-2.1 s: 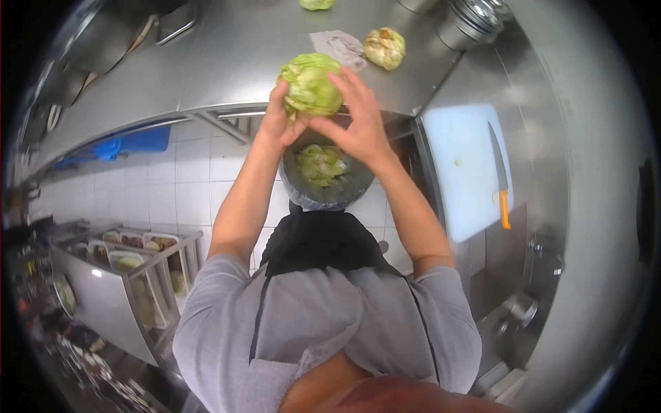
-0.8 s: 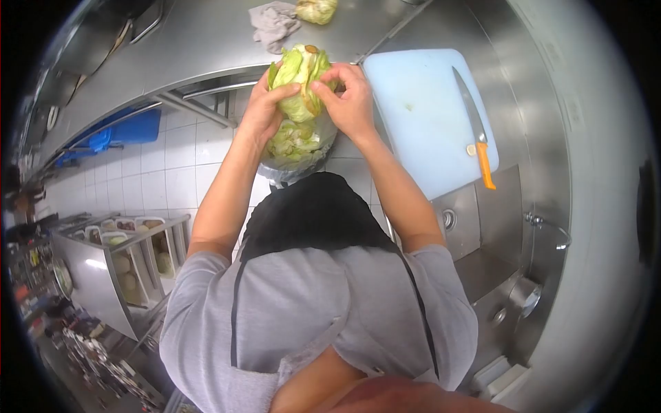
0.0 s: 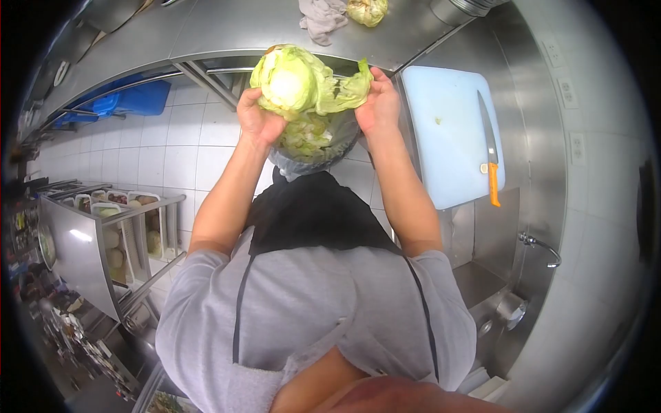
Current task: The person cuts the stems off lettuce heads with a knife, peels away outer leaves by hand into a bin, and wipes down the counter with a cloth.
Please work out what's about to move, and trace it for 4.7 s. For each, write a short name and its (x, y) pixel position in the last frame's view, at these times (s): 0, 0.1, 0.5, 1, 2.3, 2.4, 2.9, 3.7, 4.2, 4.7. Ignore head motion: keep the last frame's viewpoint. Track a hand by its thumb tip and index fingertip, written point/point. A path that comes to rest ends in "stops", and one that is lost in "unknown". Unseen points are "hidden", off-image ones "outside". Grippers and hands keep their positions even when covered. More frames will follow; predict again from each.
green lettuce head: (290, 81) (290, 82) (299, 91) (293, 115) (296, 131) (296, 132) (300, 111) (321, 102) (311, 104) (315, 106)
left hand: (261, 88)/(281, 66) (258, 90)/(282, 68) (268, 84)/(294, 70) (272, 89)/(300, 90) (287, 106)/(306, 112) (284, 108)/(304, 113) (276, 94)/(299, 93) (304, 97)/(307, 80) (284, 91)/(308, 82) (317, 107)/(316, 75)
right hand: (372, 81)/(372, 67) (370, 84)/(370, 71) (320, 98)/(327, 79) (356, 83)/(351, 80) (320, 109)/(319, 99) (322, 106)/(319, 98) (320, 103)/(323, 88) (348, 91)/(339, 83) (333, 98)/(337, 82) (325, 103)/(314, 80)

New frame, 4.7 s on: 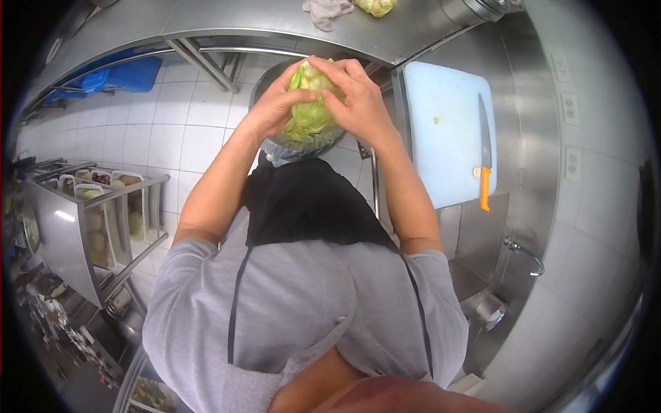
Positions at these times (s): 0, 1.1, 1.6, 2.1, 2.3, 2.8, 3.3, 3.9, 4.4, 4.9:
green lettuce head: (313, 95) (301, 87) (267, 79) (279, 72) (279, 71) (298, 76) (301, 87) (295, 90) (297, 89) (280, 96)
left hand: (315, 96)/(316, 62) (279, 74)/(301, 69) (238, 79)/(264, 60) (268, 82)/(276, 46) (270, 86)/(273, 47) (298, 93)/(292, 50) (301, 85)/(293, 69) (292, 84)/(290, 65) (290, 88)/(292, 66) (263, 89)/(277, 65)
right hand: (324, 93)/(315, 67) (344, 69)/(347, 63) (344, 70)/(348, 67) (298, 69)/(300, 61) (308, 72)/(312, 60) (309, 74)/(313, 57) (319, 76)/(324, 67) (321, 77)/(327, 75) (349, 68)/(353, 62) (323, 80)/(322, 72)

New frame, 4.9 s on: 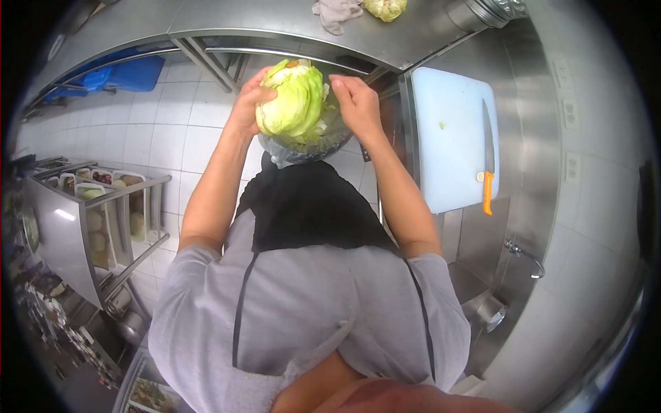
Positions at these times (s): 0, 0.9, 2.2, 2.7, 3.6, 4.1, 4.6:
green lettuce head: (290, 99) (313, 89) (311, 68) (310, 73) (296, 88) (271, 83) (283, 75)
left hand: (274, 92)/(288, 68) (287, 70)/(317, 69) (308, 63)/(296, 44) (302, 88)/(298, 46) (279, 91)/(291, 56) (224, 83)/(263, 51) (242, 66)/(286, 50)
right hand: (334, 84)/(333, 76) (340, 73)/(334, 64) (328, 66)/(333, 63) (352, 56)/(351, 56) (313, 70)/(316, 64) (391, 52)/(387, 46) (312, 71)/(319, 57)

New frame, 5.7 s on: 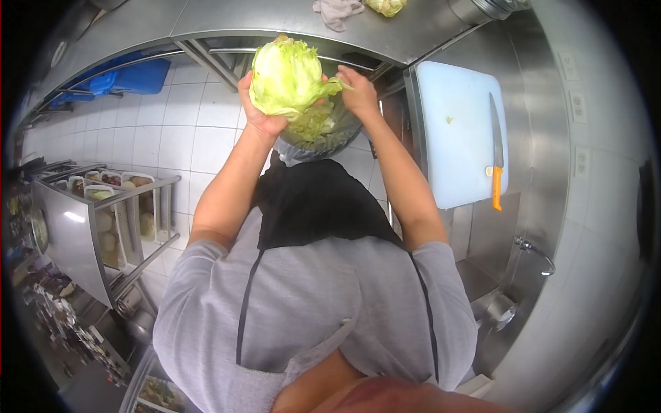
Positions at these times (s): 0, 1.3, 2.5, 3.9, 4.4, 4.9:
green lettuce head: (286, 78) (326, 55) (311, 68) (293, 72) (270, 68) (295, 73)
left hand: (246, 70)/(294, 48) (280, 45)/(299, 39) (305, 60)/(296, 40) (275, 59)/(288, 47) (239, 69)/(265, 42) (265, 60)/(293, 46)
right hand: (338, 70)/(341, 71) (349, 51)/(329, 36) (320, 71)/(329, 62) (323, 78)/(329, 77) (348, 81)/(349, 81) (309, 66)/(311, 53)

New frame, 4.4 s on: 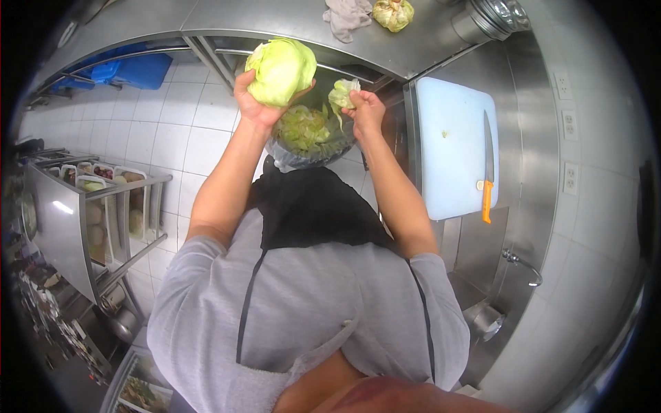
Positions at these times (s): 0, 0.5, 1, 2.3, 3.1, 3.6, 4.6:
green lettuce head: (281, 71) (305, 78) (322, 81) (414, 110) (462, 162) (459, 159) (455, 152)
orange-handled knife: (489, 165) (489, 165) (489, 165) (500, 175) (488, 215) (478, 226) (482, 199)
left hand: (252, 69)/(277, 45) (277, 63)/(304, 52) (306, 69)/(317, 52) (410, 104)/(418, 98) (475, 162)/(461, 156) (470, 157)/(459, 152) (455, 146)/(463, 133)
right hand: (350, 91)/(352, 91) (320, 73)/(324, 61) (343, 64)/(341, 56) (484, 177)/(490, 169) (461, 225)/(463, 224) (452, 253)/(454, 252) (465, 231)/(468, 229)

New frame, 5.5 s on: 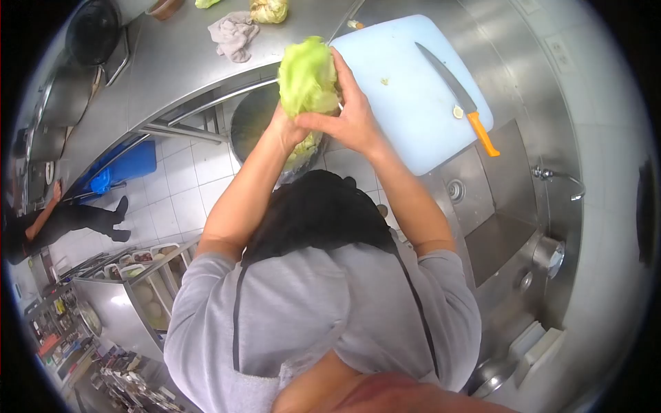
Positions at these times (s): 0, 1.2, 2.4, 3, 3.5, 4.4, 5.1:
green lettuce head: (309, 78) (263, 92) (258, 90) (239, 73) outside outside outside
left hand: (300, 69)/(320, 64) (222, 102)/(241, 82) (245, 94)/(243, 73) (190, 88)/(201, 76) (188, 62)/(177, 59) (189, 64)/(179, 60) (283, 35)/(285, 23)
right hand: (301, 123)/(326, 56) (263, 85)/(282, 58) (260, 74)/(258, 51) (247, 55)/(246, 53) outside outside (462, 132)/(467, 121)

